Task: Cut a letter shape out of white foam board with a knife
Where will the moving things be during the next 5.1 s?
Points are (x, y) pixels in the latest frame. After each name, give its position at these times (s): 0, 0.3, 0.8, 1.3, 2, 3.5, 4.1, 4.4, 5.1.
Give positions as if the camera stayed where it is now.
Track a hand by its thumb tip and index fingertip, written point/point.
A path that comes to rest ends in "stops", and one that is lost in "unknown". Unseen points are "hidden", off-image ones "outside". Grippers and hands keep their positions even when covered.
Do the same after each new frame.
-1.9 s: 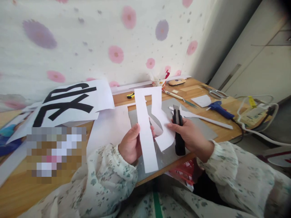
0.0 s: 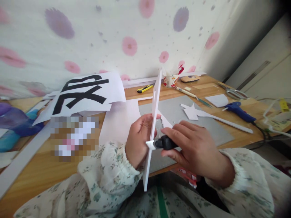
white foam board letter: (153, 128) (153, 128) (153, 129) (154, 129) (155, 129) (159, 129) (159, 121) (166, 111) (171, 99)
black utility knife: (168, 142) (173, 140) (169, 148) (169, 149) (170, 141) (195, 118) (192, 131) (197, 125) (197, 120)
left hand: (153, 114)/(161, 118) (153, 112)/(160, 117) (153, 115)/(162, 119) (153, 115)/(162, 120) (155, 115)/(163, 120) (148, 113)/(165, 113) (146, 112)/(159, 114) (153, 113)/(161, 118) (171, 134)/(167, 133)
right hand: (162, 152)/(164, 133) (167, 153)/(167, 134) (161, 162)/(164, 143) (161, 160)/(165, 143) (164, 154)/(166, 136) (185, 116)/(182, 119) (179, 124)/(180, 126) (185, 118)/(185, 118) (187, 113)/(188, 114)

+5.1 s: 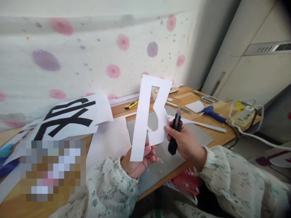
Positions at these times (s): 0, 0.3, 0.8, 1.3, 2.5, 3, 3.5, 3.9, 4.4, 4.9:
white foam board letter: (150, 115) (148, 116) (148, 117) (147, 123) (124, 165) (132, 164) (138, 166) (141, 166) (134, 164) (136, 165)
black utility knife: (175, 131) (174, 133) (175, 132) (179, 134) (168, 150) (166, 140) stops
left hand: (153, 148)/(151, 147) (149, 145)/(147, 144) (148, 147)/(144, 148) unknown
right hand: (164, 126)/(167, 126) (162, 126)/(166, 127) (163, 128)/(167, 130) (166, 133)/(170, 134) (154, 152)/(159, 156) (164, 145)/(159, 131) (162, 147)/(164, 134) (167, 143)/(166, 136) (164, 145)/(167, 139) (162, 146)/(170, 146)

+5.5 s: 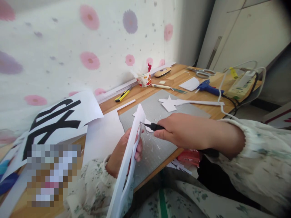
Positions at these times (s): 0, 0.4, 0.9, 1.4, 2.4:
white foam board letter: (127, 160) (126, 160) (119, 161) (124, 171) (143, 141)
black utility knife: (162, 129) (163, 130) (167, 121) (156, 125) hidden
left hand: (138, 132)/(143, 133) (138, 131)/(144, 133) (133, 130)/(148, 132) (138, 132)/(138, 131) (132, 144)/(132, 145)
right hand: (152, 134)/(163, 138) (152, 135)/(164, 143) (153, 112)/(152, 113) (143, 127)/(145, 122) unknown

